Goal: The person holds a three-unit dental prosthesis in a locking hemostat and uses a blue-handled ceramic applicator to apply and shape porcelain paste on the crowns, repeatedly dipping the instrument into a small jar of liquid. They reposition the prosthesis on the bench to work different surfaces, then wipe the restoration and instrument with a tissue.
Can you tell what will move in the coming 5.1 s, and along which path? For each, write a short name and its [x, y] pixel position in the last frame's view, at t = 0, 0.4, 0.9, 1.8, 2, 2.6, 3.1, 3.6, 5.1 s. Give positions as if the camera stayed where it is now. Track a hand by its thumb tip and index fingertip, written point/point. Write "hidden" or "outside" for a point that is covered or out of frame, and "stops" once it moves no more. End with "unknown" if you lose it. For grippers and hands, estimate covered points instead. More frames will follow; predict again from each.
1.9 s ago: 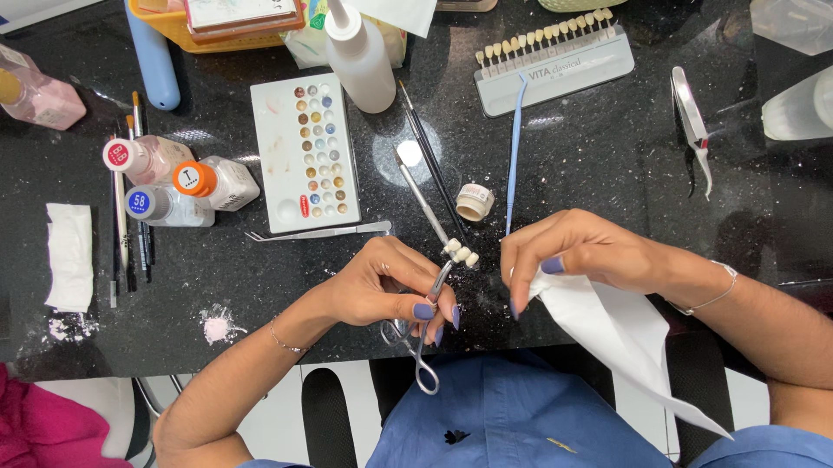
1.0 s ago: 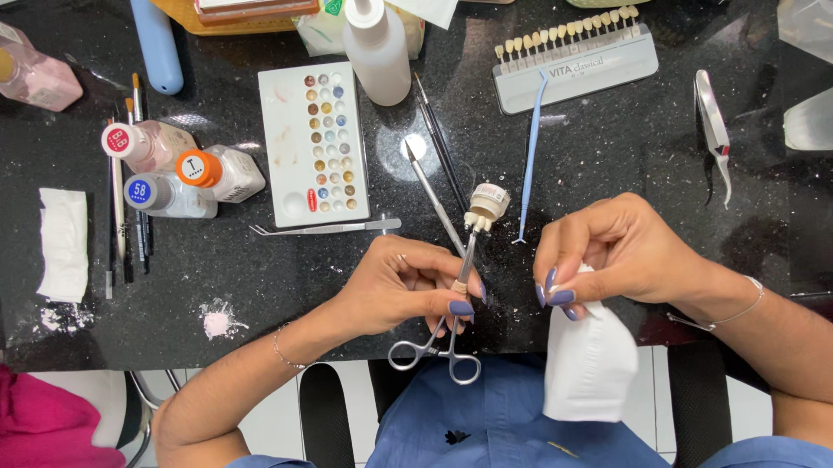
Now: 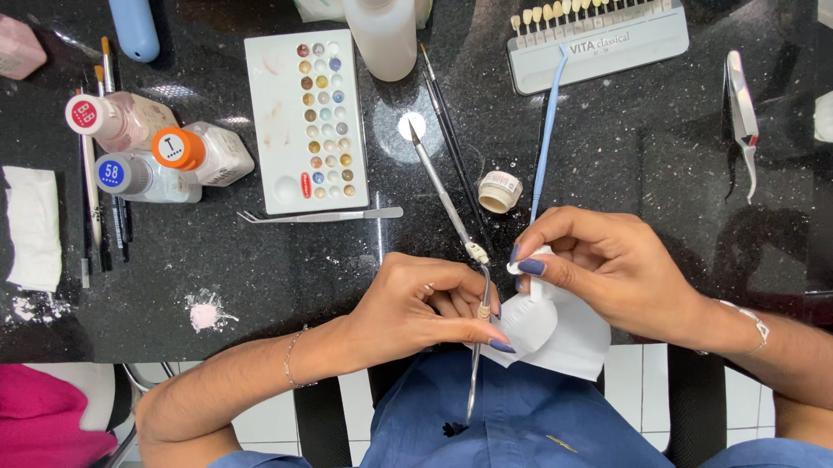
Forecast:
steel hemostat clamping a three-unit dental prosthesis: [483, 315] [484, 318] [489, 324] [495, 328] [494, 328] [496, 329] [496, 327] [493, 324] [500, 328]
large white tissue: [553, 328] [542, 334] [550, 344] [553, 356] [553, 356] [552, 362] [550, 358] [547, 340] [555, 349]
left hand: [495, 336]/[491, 311] [496, 340]/[489, 314] [500, 347]/[490, 320] [505, 352]/[493, 322] [504, 350]/[491, 322] [508, 355]/[495, 325] [509, 350]/[496, 326] [505, 346]/[490, 319] [512, 348]/[494, 330]
right hand: [537, 267]/[522, 257] [535, 291]/[515, 272] [525, 290]/[514, 275] [524, 303]/[520, 287] [525, 299]/[518, 281] [526, 300]/[514, 280] [522, 288]/[515, 273] [531, 290]/[515, 261] [531, 302]/[520, 285]

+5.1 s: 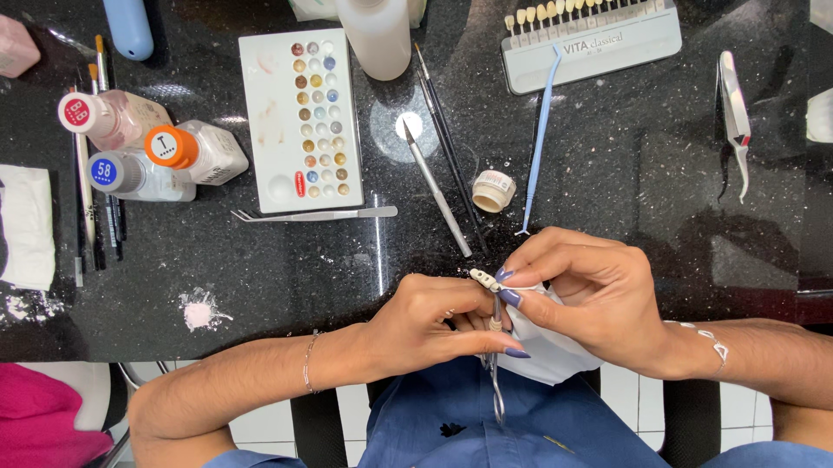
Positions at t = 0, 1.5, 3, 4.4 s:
left hand: [507, 348]/[489, 330] [506, 345]/[496, 325] [498, 357]/[479, 336] [495, 360]/[477, 333]
right hand: [526, 301]/[515, 285] [526, 297]/[513, 280] [525, 299]/[486, 265] [524, 304]/[503, 282]

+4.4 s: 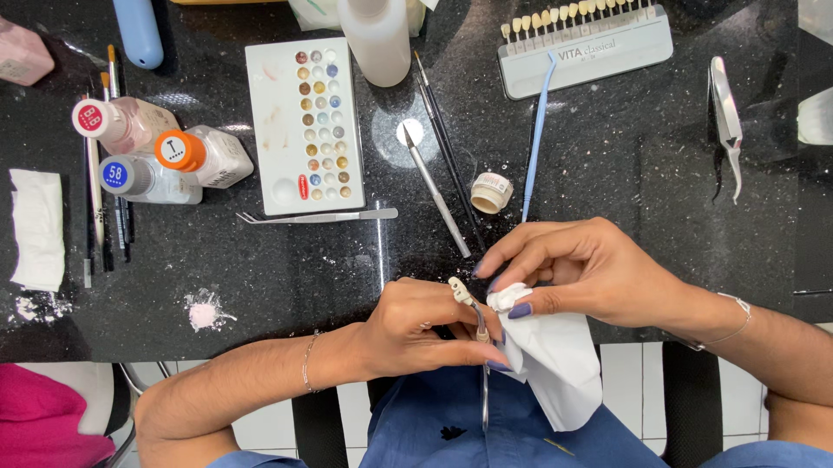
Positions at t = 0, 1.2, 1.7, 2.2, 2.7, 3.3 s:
steel hemostat clamping a three-unit dental prosthesis: [482, 337] [480, 330] [471, 326] [468, 320] [472, 319] [480, 314]
large white tissue: [553, 354] [579, 333] [549, 318] [558, 320] [556, 322] [543, 318]
left hand: [495, 360]/[477, 334] [494, 353]/[474, 332] [485, 344]/[461, 325] [481, 335]/[457, 321] [482, 334]/[458, 319] [489, 327]/[470, 318]
right hand: [523, 304]/[502, 283] [529, 276]/[507, 269] [511, 278]/[489, 263] [514, 282]/[499, 272] [514, 290]/[495, 279] [524, 287]/[502, 257]

